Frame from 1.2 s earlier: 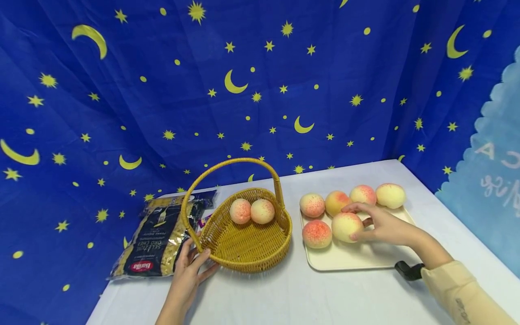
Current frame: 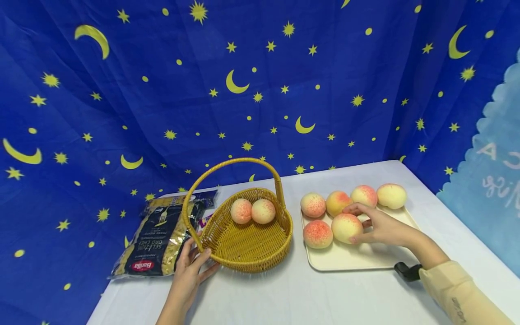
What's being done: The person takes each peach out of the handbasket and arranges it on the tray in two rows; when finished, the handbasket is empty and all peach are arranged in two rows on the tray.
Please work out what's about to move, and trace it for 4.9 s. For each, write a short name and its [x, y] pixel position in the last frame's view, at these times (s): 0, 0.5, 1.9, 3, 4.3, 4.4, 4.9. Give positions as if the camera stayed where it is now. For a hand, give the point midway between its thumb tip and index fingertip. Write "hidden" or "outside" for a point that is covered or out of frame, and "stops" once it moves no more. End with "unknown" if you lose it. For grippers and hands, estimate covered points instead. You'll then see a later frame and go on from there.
red and yellow peach: [348, 228] [349, 230] [398, 250] [347, 230] stops
right hand: [345, 228] [347, 223] [384, 242] [343, 229] [348, 224] [347, 220] [321, 209]

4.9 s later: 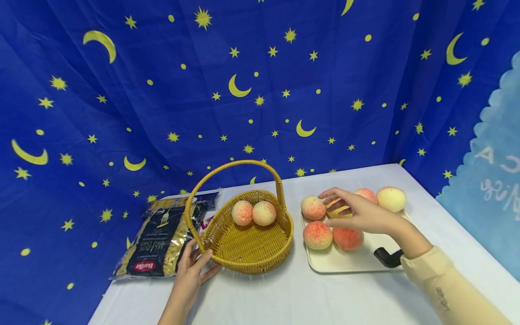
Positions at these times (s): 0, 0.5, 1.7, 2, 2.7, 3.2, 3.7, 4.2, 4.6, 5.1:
pink speckled peach: [243, 213] [243, 213] [243, 213] [242, 213] [241, 214] [235, 222] [229, 231] stops
right hand: [321, 211] [275, 213] [227, 197] [229, 200] [233, 210] [229, 220] [222, 229] stops

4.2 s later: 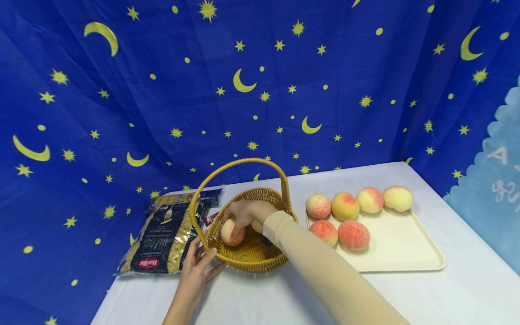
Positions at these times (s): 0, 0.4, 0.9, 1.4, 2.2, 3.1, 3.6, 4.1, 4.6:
pink speckled peach: [232, 232] [232, 234] [232, 230] [235, 219] [263, 209] [335, 189] [367, 194] [386, 209] [389, 222]
right hand: [224, 230] [225, 234] [225, 230] [228, 217] [257, 207] [330, 190] [363, 192] [382, 207] [386, 220]

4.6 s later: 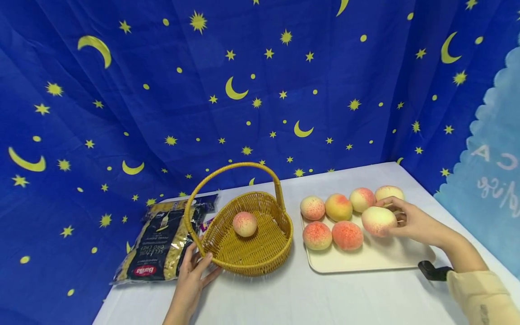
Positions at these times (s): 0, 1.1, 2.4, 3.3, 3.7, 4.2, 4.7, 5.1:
pink speckled peach: [379, 221] [383, 231] [384, 230] [378, 230] stops
right hand: [377, 219] [374, 227] [377, 225] [374, 225] [370, 212] [327, 206] [261, 219] [240, 223]

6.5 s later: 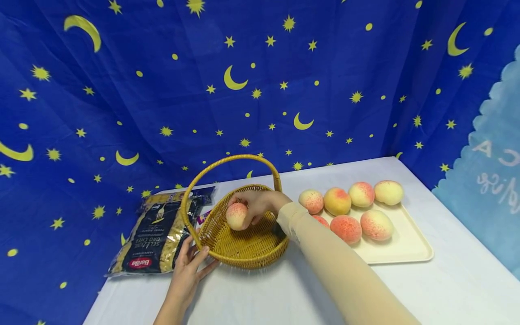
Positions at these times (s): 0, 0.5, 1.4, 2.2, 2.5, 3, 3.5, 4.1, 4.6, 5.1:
pale yellow and pink peach: [238, 216] [237, 200] [281, 195] [349, 185] [371, 186] [392, 192] [410, 203] [415, 217] [411, 223] [409, 227]
right hand: [233, 219] [233, 200] [279, 196] [345, 184] [366, 184] [388, 192] [406, 202] [412, 213] [410, 218] [407, 221]

